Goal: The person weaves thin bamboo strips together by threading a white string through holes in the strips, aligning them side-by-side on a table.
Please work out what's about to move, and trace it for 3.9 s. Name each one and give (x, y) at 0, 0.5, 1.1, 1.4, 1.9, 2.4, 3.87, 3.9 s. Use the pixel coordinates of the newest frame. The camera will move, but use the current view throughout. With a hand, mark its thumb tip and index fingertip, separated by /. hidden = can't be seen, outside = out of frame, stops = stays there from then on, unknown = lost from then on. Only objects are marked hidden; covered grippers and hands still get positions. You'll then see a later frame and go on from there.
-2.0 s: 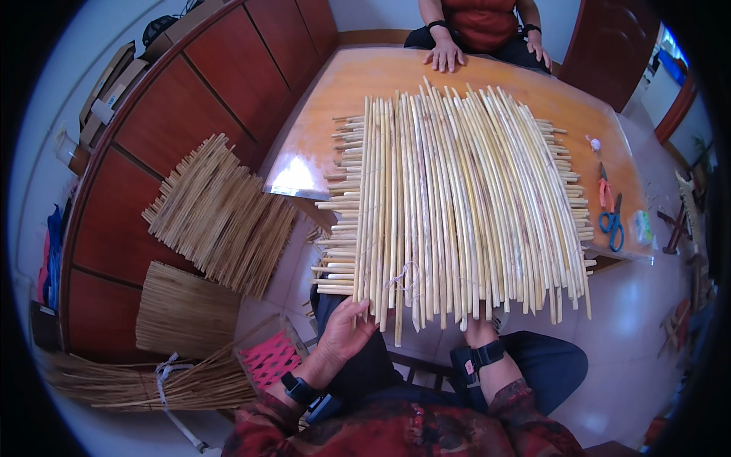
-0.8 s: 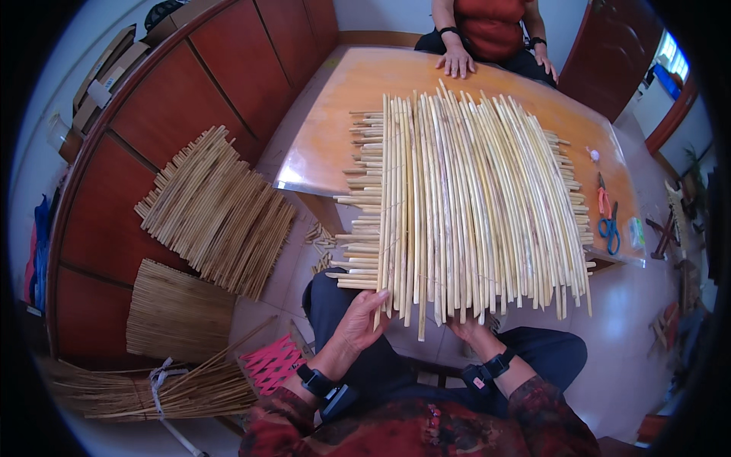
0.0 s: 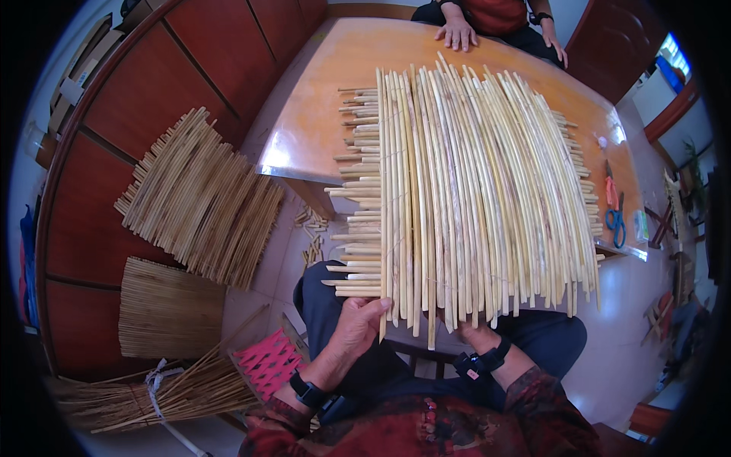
left hand: (387, 301)/(392, 289) (390, 297)/(393, 286) (398, 307)/(400, 297) (398, 298)/(400, 289) (385, 296)/(397, 291) (368, 304)/(397, 294) (399, 330)/(411, 331) (400, 331)/(412, 334)
right hand: (454, 317)/(452, 307) (452, 325)/(454, 311) (448, 323)/(449, 313) (446, 322)/(447, 312) (443, 315)/(444, 308) (444, 325)/(445, 320) (476, 429)/(471, 426) (473, 427)/(469, 425)

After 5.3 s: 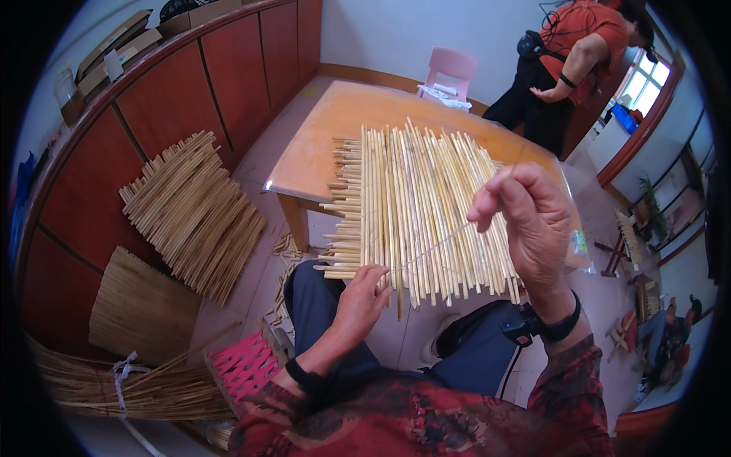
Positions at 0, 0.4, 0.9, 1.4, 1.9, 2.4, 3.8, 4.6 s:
white string: (434, 247) (464, 203) (416, 259) (392, 265) (375, 264) (380, 285) (379, 235) (387, 235)
metal sewing needle: (519, 155) (551, 89) hidden hidden hidden hidden hidden (369, 267)
left hand: (385, 288)/(385, 274) (387, 278)/(388, 276) (362, 265)/(361, 267) (345, 272)/(347, 269) (345, 286)/(345, 280) (347, 291)/(347, 287) (337, 256)/(334, 256) (336, 258)/(335, 256)
right hand: (516, 184)/(496, 185) (549, 105)/(532, 104) (456, 237)/(450, 240) (418, 258)/(414, 256) (394, 259)/(395, 256) (386, 258)/(387, 256) (428, 200)/(427, 200) (386, 270)/(381, 266)

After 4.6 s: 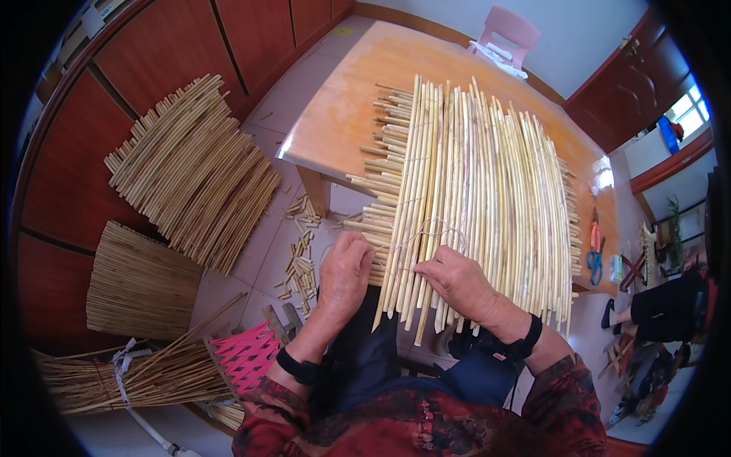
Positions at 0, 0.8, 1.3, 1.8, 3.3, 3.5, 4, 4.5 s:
white string: (436, 234) (547, 208) (571, 173) (431, 275) (420, 287) stops
left hand: (368, 254)/(367, 252) (357, 312)/(367, 308) (404, 292)/(410, 284) (406, 298)/(410, 299) (411, 301)/(416, 295) stops
right hand: (428, 276)/(423, 272) (614, 136)/(600, 134) (630, 116)/(616, 112) (442, 277)/(449, 276) (447, 276)/(446, 273) (446, 276)/(445, 273) (444, 277)/(445, 275) (447, 273)/(447, 269)

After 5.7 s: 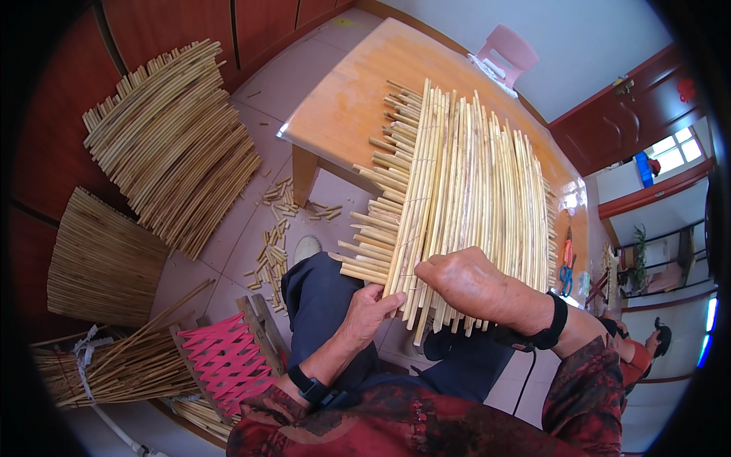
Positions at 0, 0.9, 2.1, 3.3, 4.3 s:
right hand: (437, 282)/(435, 278) (438, 281)/(439, 278) (427, 284)/(430, 279) (426, 285)/(428, 278) (424, 269)/(420, 261)

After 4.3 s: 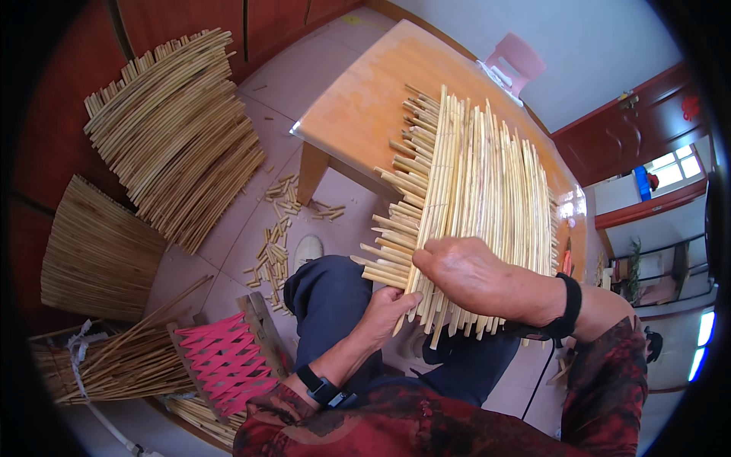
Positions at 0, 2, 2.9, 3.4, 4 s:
metal sewing needle: hidden hidden (442, 268) (427, 278) (424, 280)
left hand: (420, 295)/(425, 298) (419, 296)/(425, 293) (403, 290)/(407, 277) (405, 298)/(403, 275) (408, 300)/(408, 281)
right hand: (440, 275)/(436, 267) (433, 280)/(438, 277) (459, 280)/(464, 275) (453, 286)/(441, 281) (450, 291)/(435, 284)

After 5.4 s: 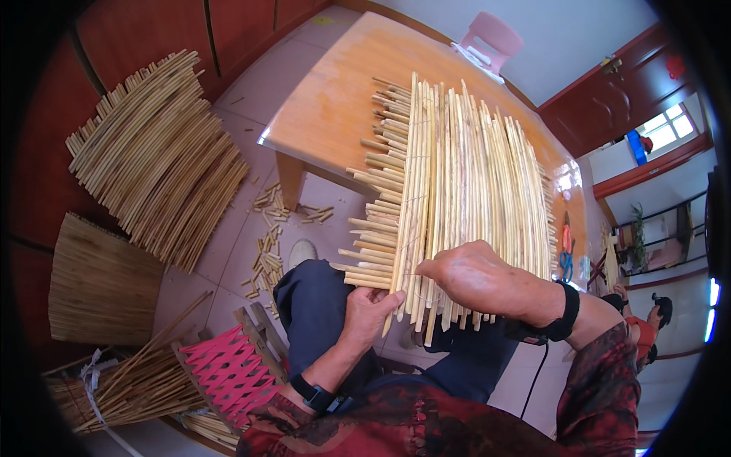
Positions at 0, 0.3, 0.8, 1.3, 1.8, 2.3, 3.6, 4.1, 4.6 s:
woven mat of pale bamboo strips: (458, 199) (457, 199) (457, 199) (458, 199) (461, 199) (458, 200) (482, 213) stops
white string: (432, 297) (431, 297) (431, 296) (434, 294) (437, 292) (438, 293) (557, 182) (474, 237) (402, 265)
left hand: (400, 297)/(398, 278) (400, 296)/(399, 279) (402, 296)/(399, 278) (402, 296)/(399, 279) (398, 296)/(397, 279) (394, 297)/(393, 279) (418, 290)/(414, 280) (377, 267)/(376, 269) (366, 247)/(371, 256)
right hand: (444, 279)/(441, 276) (446, 278)/(442, 275) (444, 277)/(441, 274) (443, 275)/(435, 268) (443, 276)/(428, 270) (439, 276)/(424, 270) unknown

